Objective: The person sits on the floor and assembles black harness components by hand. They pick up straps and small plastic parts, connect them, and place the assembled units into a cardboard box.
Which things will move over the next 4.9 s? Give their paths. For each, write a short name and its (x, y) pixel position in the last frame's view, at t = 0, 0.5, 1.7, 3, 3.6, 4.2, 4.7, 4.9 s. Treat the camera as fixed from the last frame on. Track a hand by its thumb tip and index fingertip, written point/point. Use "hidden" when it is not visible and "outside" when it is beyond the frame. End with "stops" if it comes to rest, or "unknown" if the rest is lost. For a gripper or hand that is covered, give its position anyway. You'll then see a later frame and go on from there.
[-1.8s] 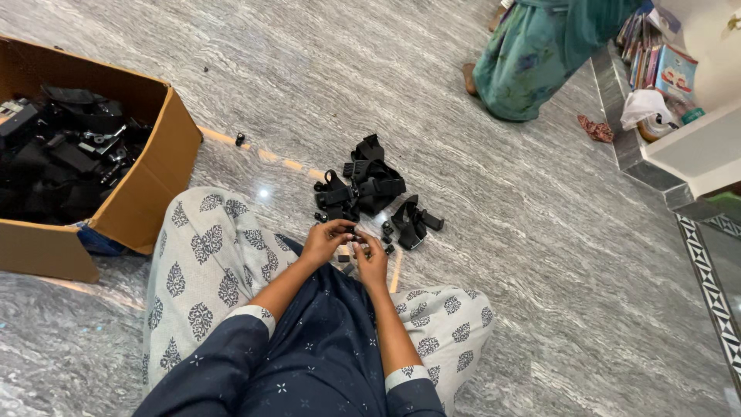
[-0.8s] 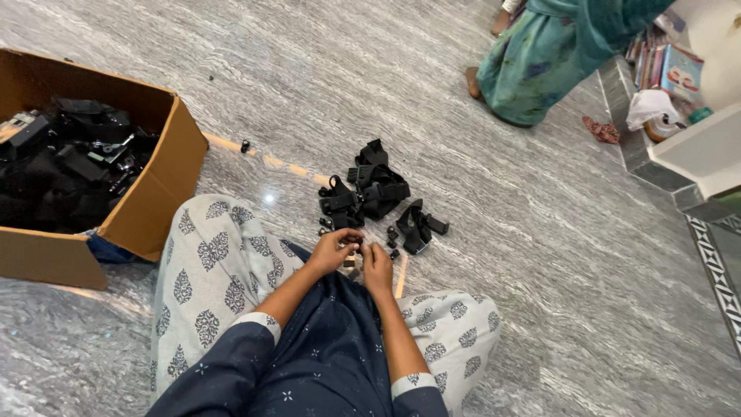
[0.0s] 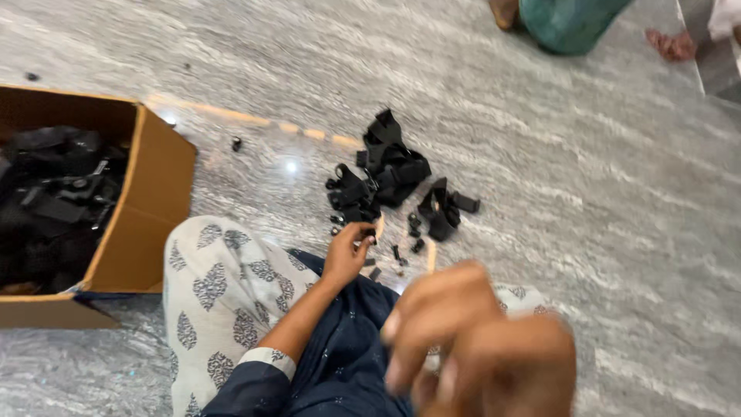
small black plastic mount piece: (369, 235) (394, 242) (396, 235) stops
left hand: (372, 240)/(373, 229) (402, 249)/(402, 236) (393, 242)/(394, 228) stops
right hand: (422, 327)/(456, 327) (444, 302)/(473, 297) (400, 246)/(403, 235) (404, 241)/(406, 236) (402, 246)/(407, 239) (400, 250)/(406, 241) (403, 245)/(405, 238) (403, 242)/(402, 240)

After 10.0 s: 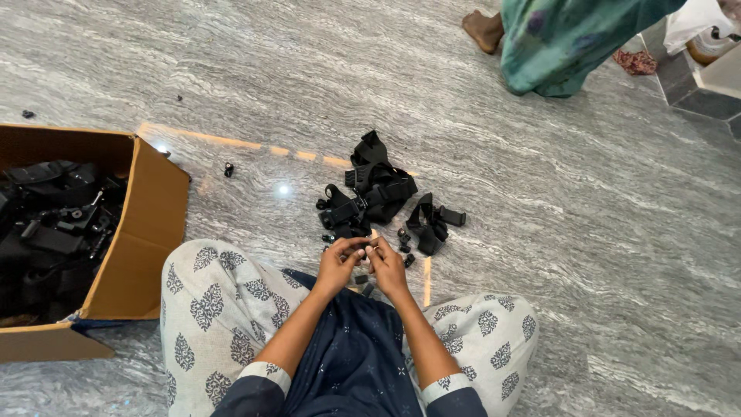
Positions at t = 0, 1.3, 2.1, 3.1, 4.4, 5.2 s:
small black plastic clip: (409, 259) (412, 282) (381, 279) (359, 268) (365, 276) (369, 281)
left hand: (363, 251)/(367, 240) outside (367, 288)/(370, 274) (356, 277)/(355, 253) (364, 277)/(367, 267) (365, 278)/(363, 275)
right hand: (367, 247)/(368, 249) (404, 279)/(404, 273) (384, 287)/(378, 279) (364, 270)/(360, 259) (371, 282)/(371, 271) (375, 284)/(372, 277)

